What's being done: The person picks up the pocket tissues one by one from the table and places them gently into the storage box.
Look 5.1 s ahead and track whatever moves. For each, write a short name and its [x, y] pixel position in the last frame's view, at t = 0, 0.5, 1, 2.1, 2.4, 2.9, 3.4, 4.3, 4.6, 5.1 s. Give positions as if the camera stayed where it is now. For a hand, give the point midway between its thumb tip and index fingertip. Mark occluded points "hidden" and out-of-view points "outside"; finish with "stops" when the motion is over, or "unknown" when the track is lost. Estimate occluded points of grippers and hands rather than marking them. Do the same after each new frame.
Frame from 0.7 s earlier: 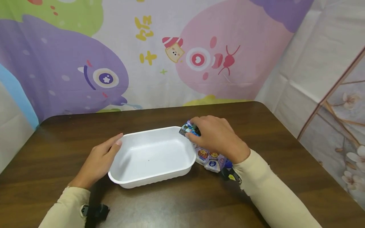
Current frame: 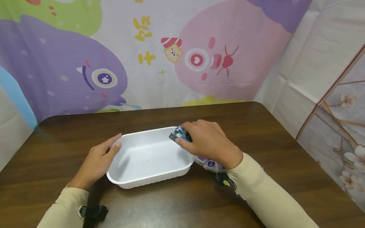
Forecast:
dark floral tissue pack: [180, 134] [177, 140] [171, 146] [168, 157] [169, 157] [169, 158] [170, 159] [171, 162] stops
right hand: [178, 133] [174, 138] [169, 146] [165, 155] [165, 156] [166, 156] [166, 156] [169, 157] stops

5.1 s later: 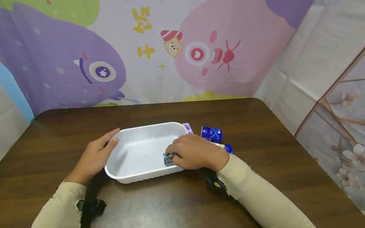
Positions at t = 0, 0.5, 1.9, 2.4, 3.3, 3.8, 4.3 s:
right hand: [169, 153] [170, 155] [172, 146] [180, 137] [185, 131] stops

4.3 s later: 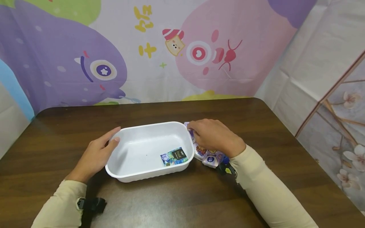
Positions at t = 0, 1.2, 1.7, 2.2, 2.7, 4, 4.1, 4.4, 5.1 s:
lilac cartoon tissue pack: [190, 130] [191, 130] [191, 129] [191, 129] [191, 129] [193, 127] [193, 126] [194, 124] [195, 123]
right hand: [188, 132] [189, 133] [190, 130] [191, 129] [191, 128] [195, 121] [195, 121] [196, 118] [198, 116]

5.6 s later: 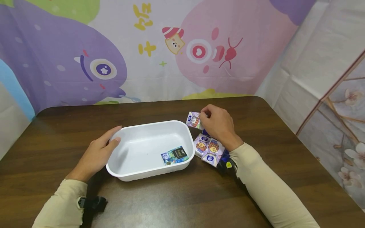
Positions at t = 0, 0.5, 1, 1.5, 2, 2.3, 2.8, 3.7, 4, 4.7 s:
lilac cartoon tissue pack: [195, 120] [195, 118] [195, 116] [194, 118] [189, 124] [185, 128] [181, 136] [177, 142] [176, 145] [174, 151]
right hand: [199, 113] [201, 111] [202, 109] [201, 108] [195, 113] [190, 116] [185, 123] [180, 129] [179, 131] [177, 137]

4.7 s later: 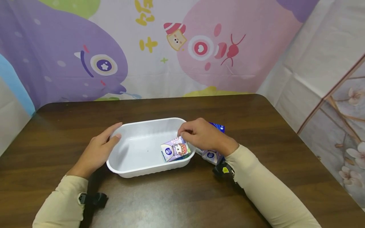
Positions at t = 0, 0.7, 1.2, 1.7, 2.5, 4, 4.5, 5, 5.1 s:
right hand: [178, 135] [179, 137] [179, 135] [183, 126] [187, 121] [198, 119] [200, 120] stops

